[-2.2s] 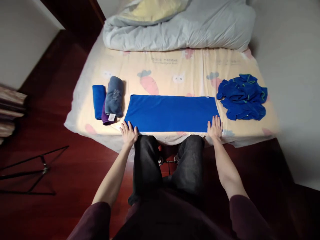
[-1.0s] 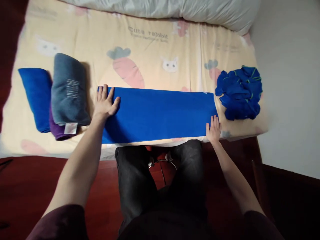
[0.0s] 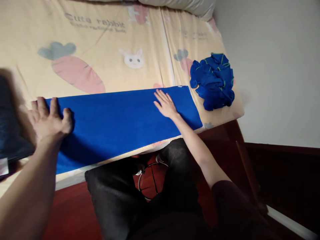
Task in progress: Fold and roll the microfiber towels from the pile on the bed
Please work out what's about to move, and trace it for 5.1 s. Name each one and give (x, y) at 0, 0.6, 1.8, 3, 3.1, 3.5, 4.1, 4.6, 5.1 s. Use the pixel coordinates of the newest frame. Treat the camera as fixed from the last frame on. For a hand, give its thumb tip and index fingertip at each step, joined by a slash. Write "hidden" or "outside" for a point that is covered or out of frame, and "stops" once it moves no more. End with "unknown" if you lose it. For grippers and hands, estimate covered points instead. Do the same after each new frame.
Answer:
blue microfiber towel: (138, 121) (138, 121) (138, 121) (138, 121) (138, 121) (138, 121) (130, 119) (131, 119) (127, 123)
left hand: (69, 109)/(53, 97) (74, 126)/(59, 111) (121, 195)/(104, 186) (149, 149)/(149, 144) (148, 148)/(149, 143) (147, 145)/(148, 139) (149, 146)/(150, 141) (150, 148)/(150, 143) (145, 156)/(147, 154)
right hand: (154, 102)/(153, 92) (182, 102)/(182, 93) (174, 163)/(176, 149) (148, 105)/(147, 102) (141, 97)/(138, 92) (133, 91)/(130, 87) (127, 86)/(129, 84) (125, 83)/(126, 77) (120, 62)/(123, 61)

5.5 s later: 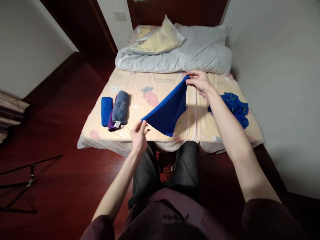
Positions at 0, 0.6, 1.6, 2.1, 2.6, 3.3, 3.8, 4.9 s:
blue microfiber towel: (167, 110) (167, 107) (161, 96) (162, 119) (163, 123) (163, 124) stops
left hand: (146, 120)/(145, 121) (123, 78)/(118, 81) (135, 75)/(131, 76) (141, 130)/(139, 131) (144, 136)/(143, 139) (144, 141)/(144, 141) unknown
right hand: (182, 81)/(186, 75) (209, 84)/(214, 80) (192, 83)/(195, 83) (182, 135)/(183, 132) (180, 138)/(183, 138) (179, 141)/(183, 140) (180, 141)/(184, 141) (175, 109)/(180, 110)

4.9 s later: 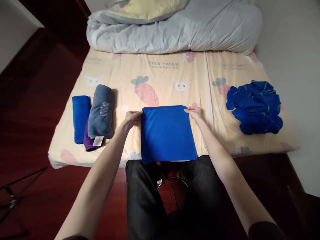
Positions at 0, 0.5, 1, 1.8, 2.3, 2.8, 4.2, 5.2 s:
blue microfiber towel: (167, 133) (167, 132) (167, 132) (167, 129) (168, 122) stops
left hand: (144, 113)/(140, 115) (145, 110)/(143, 109) (143, 106)/(142, 107) (145, 104)/(143, 102) (160, 104)/(158, 97) (169, 112)/(166, 104) (144, 159)/(147, 148) (144, 151)/(144, 144)
right hand: (181, 109)/(188, 110) (181, 106)/(185, 106) (184, 104)/(185, 104) (183, 103)/(185, 101) (171, 105)/(172, 95) (167, 113)/(168, 104) (196, 150)/(194, 143) (193, 147)/(193, 140)

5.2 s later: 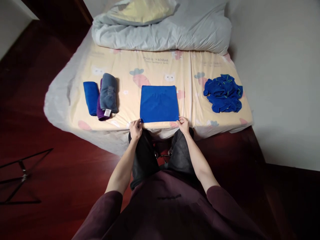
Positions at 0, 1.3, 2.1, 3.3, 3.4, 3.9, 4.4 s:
right hand: (178, 121)/(178, 117) (179, 125)/(179, 121) stops

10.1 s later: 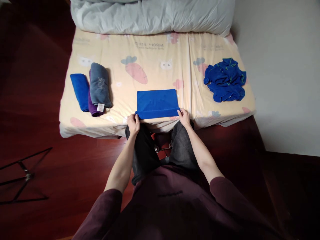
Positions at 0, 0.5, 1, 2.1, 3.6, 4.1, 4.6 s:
left hand: (136, 115)/(137, 116) (136, 115)/(138, 116) (137, 115)/(138, 116) (137, 115)/(137, 114) (142, 119)/(141, 112) (139, 120)/(141, 112) (138, 117)/(138, 112)
right hand: (178, 110)/(177, 112) (178, 110)/(177, 112) (178, 110)/(177, 111) (177, 111)/(178, 111) (176, 116)/(176, 109) (179, 115)/(175, 108) (178, 114)/(175, 110)

